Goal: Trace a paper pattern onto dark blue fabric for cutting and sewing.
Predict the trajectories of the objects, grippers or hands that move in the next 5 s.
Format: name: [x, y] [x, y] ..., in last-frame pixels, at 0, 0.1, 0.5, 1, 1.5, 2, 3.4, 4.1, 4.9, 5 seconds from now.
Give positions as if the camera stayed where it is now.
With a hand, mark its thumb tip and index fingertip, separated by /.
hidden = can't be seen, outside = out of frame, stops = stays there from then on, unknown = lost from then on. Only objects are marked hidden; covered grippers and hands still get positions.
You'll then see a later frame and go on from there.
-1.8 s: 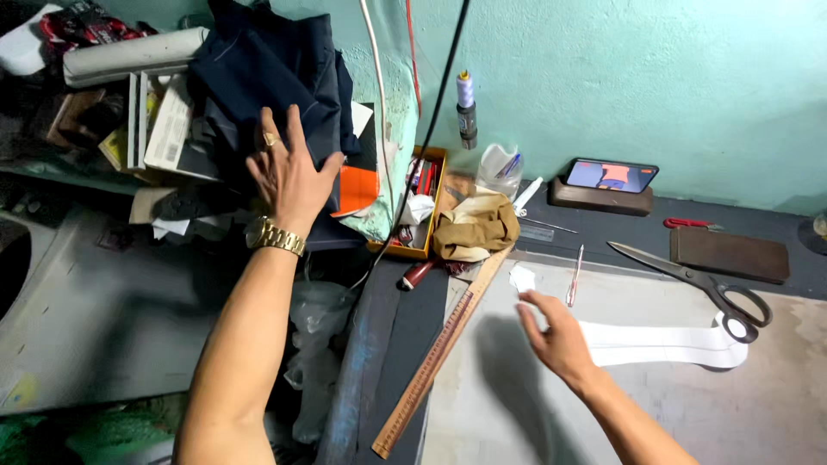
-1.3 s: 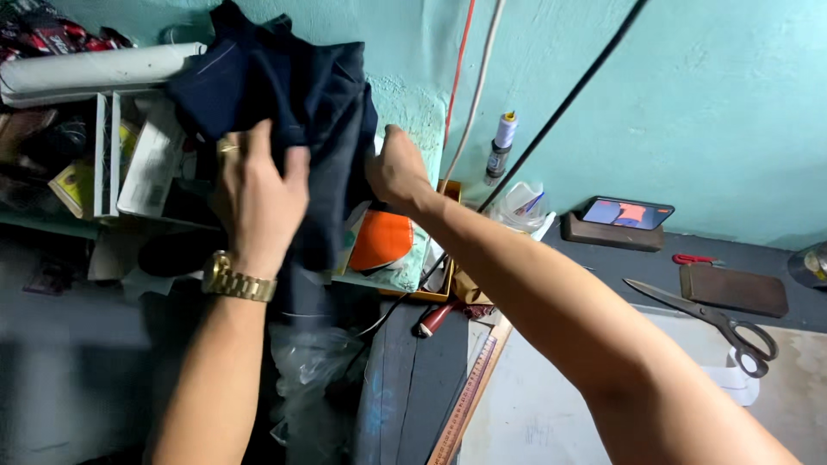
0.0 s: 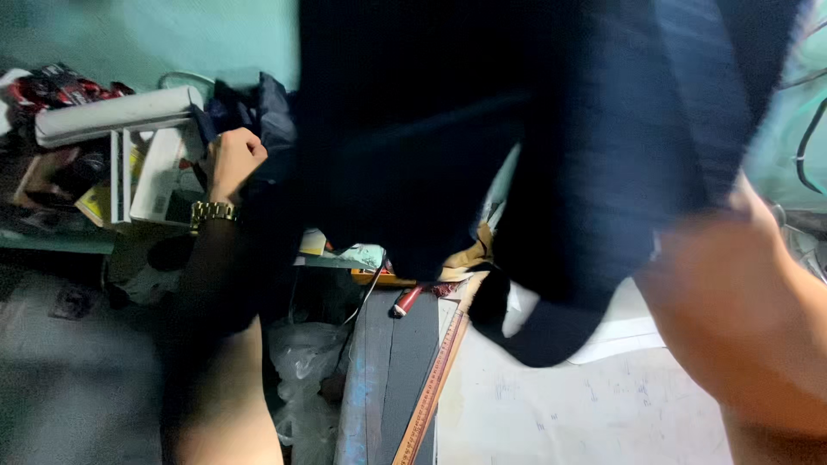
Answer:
large dark blue fabric piece: [517, 155] [634, 228] [491, 364] [391, 294] [391, 294] [348, 213] [579, 443] [687, 457] [669, 459] [666, 461]
white paper pattern: [623, 338] [623, 338] [623, 338] [623, 338] [623, 338] [623, 338] [623, 338] [672, 334] [526, 267] [526, 267]
grey-blue lining fabric: [262, 116] [280, 139] [334, 161] [297, 165] [282, 157] [275, 154] [385, 188] hidden hidden hidden
large black-handled scissors: [661, 277] [661, 277] [661, 277] [661, 277] [661, 277] [661, 277] [661, 277] [668, 276] [716, 281] [716, 281]
left hand: [210, 166]/[218, 156] [260, 152]/[256, 158] [334, 118]/[310, 101] [229, 148]/[222, 149] [245, 182]/[236, 168] [267, 174]/[254, 182] [548, 432]/[539, 434] [639, 353]/[638, 321] [576, 371]/[547, 346] [546, 376]/[536, 377]
right hand: [478, 459]/outside outside [472, 432]/[466, 426] [356, 234]/[355, 190] [310, 193]/[301, 176] [329, 137]/[355, 136] outside/[668, 462] [707, 316]/[703, 306] outside outside

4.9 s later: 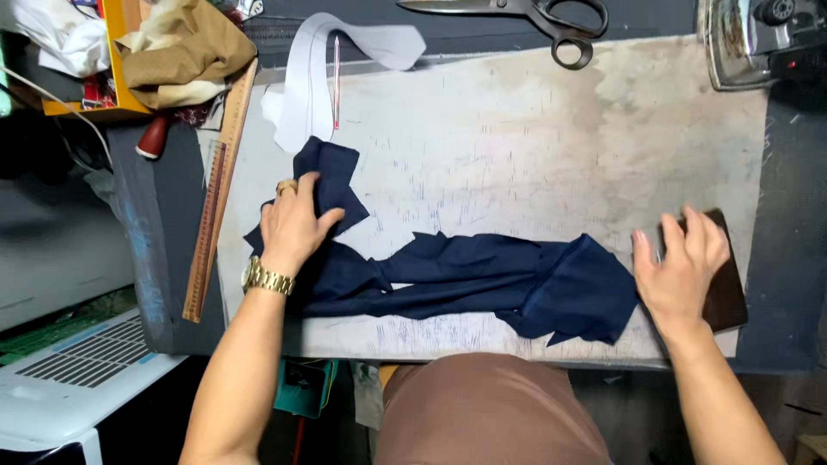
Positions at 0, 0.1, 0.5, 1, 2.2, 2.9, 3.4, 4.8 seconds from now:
large dark blue fabric piece: [446, 274] [446, 275] [438, 271] [437, 269] [470, 232] [477, 216] [509, 276] [476, 253]
left hand: [337, 202]/[311, 175] [297, 213]/[292, 214] [332, 270]/[339, 268] [364, 288]/[364, 274] [387, 220]/[384, 191] [414, 319]/[401, 322] [384, 280]/[407, 270] [286, 249]/[284, 248]
right hand: [640, 228]/[655, 216] [653, 264]/[671, 248] [588, 234]/[591, 226] [451, 287]/[454, 267] [551, 242]/[559, 229] [511, 282]/[509, 284] [543, 309]/[535, 290] [468, 394]/[478, 410]

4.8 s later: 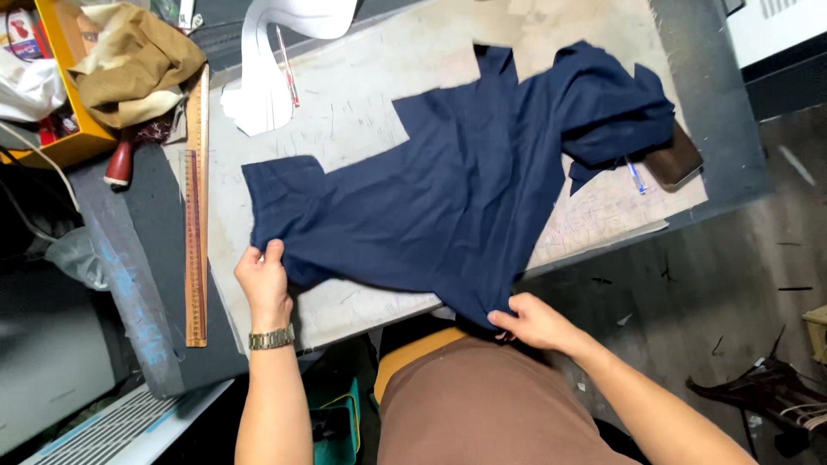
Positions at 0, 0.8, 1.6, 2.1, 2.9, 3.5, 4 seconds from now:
large dark blue fabric piece: [452, 194] outside [431, 129] [423, 116] [434, 126] [411, 160] [406, 175]
left hand: [272, 246]/[270, 246] [33, 4]/outside [305, 278]/[288, 272] [286, 211]/[250, 193] [288, 262]/[283, 254] [235, 278]/[229, 303] [256, 290]/[242, 287]

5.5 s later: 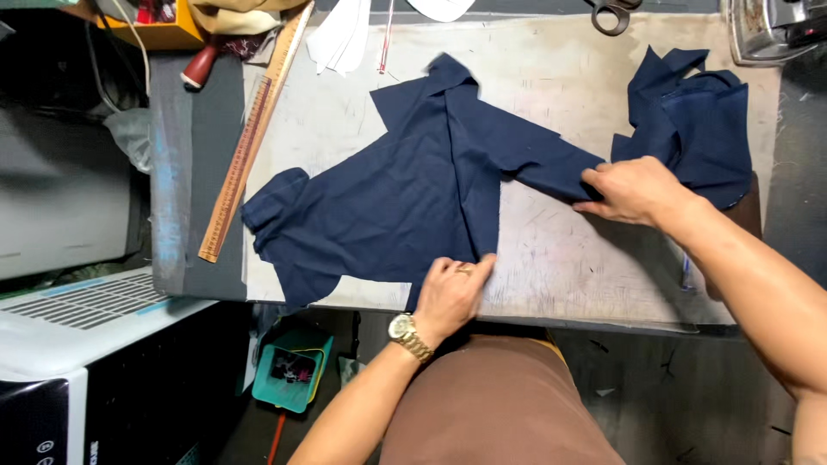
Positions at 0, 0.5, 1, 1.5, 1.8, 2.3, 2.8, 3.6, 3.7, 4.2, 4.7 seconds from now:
large dark blue fabric piece: [413, 187] [396, 207] [447, 168] [419, 186] [428, 191] [415, 209] [430, 195] [493, 157] [488, 155] [498, 147] [492, 168]
left hand: [473, 275]/[489, 254] [271, 218]/[264, 191] [306, 138]/[321, 106] [253, 194]/[246, 159] [411, 200]/[417, 180] [428, 271]/[432, 260] [370, 191]/[371, 187] [388, 167]/[371, 155] [447, 213]/[455, 200] [454, 149]/[458, 120] [484, 145]/[494, 126]
right hand: [579, 209]/[596, 186] [612, 282]/[629, 276] [721, 244]/[735, 227] [586, 287]/[604, 279] [528, 246]/[544, 217] [492, 284]/[491, 261] [704, 243]/[707, 207] [555, 285]/[567, 276] [525, 289]/[535, 278] [592, 255]/[599, 247] [602, 111]/[626, 83]

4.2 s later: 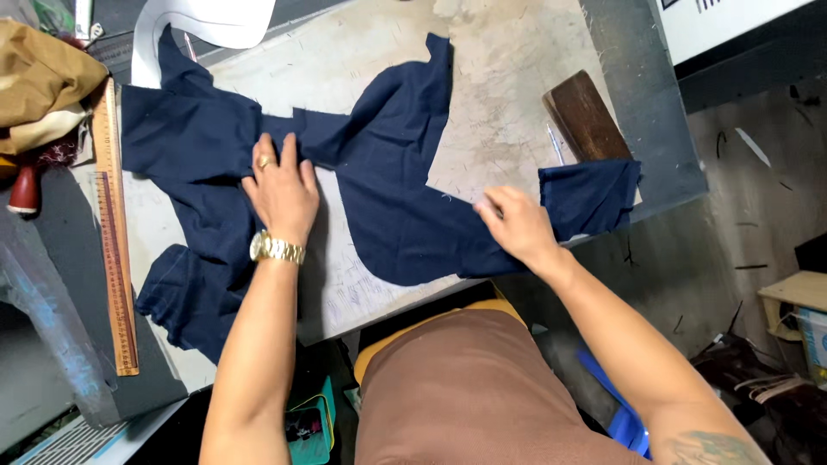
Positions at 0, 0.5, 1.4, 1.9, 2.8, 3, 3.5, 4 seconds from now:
large dark blue fabric piece: [342, 149] [352, 168] [341, 150] [311, 153] [362, 181] [384, 156] [389, 163] [373, 175]
left hand: [308, 167]/[296, 139] [336, 150]/[336, 129] [282, 190]/[284, 168] [269, 191]/[274, 178] [214, 205]/[198, 193] [228, 187]/[203, 177] [309, 273]/[291, 261] [295, 170]/[274, 156]
right hand: [477, 206]/[482, 196] [426, 74]/[435, 40] [516, 242]/[522, 246] [598, 175]/[596, 180] [441, 58]/[450, 41] [380, 221]/[377, 205] [347, 274]/[349, 272] [466, 106]/[485, 83]

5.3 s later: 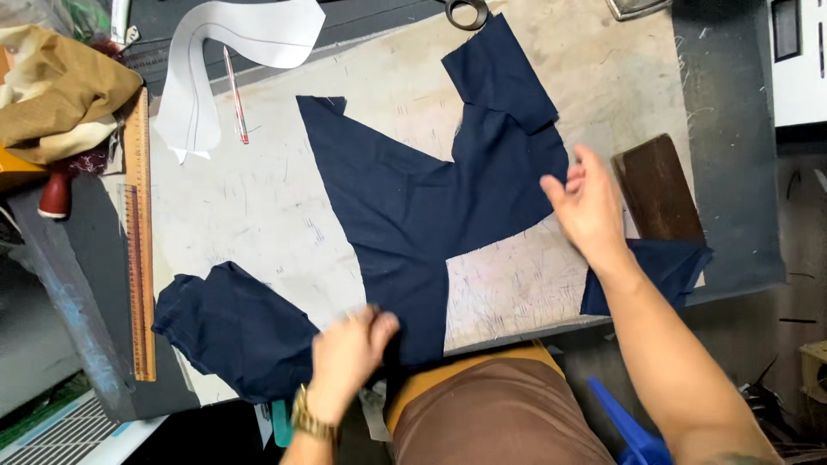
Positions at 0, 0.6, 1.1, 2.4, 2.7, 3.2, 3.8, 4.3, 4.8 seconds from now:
large dark blue fabric piece: [420, 213] [398, 204] [386, 206] [407, 284] stops
white paper pattern: [203, 26] [203, 26] [203, 26] [221, 37] [389, 287] [411, 237] [420, 232] [414, 228] [412, 226]
left hand: [390, 320]/[369, 328] [270, 180]/[249, 172] [381, 341]/[363, 328] [199, 89]/[203, 86] [337, 315]/[348, 312] [321, 214]/[310, 212] [310, 193]/[304, 203] [305, 201]/[299, 208] [303, 197]/[297, 204]
right hand: [540, 183]/[569, 152] [538, 107]/[569, 88] [527, 239]/[543, 210] [413, 267]/[413, 256] [408, 256]/[403, 234] [495, 252]/[506, 248] [520, 248]/[551, 241] [523, 241]/[553, 230] [522, 239]/[552, 231]

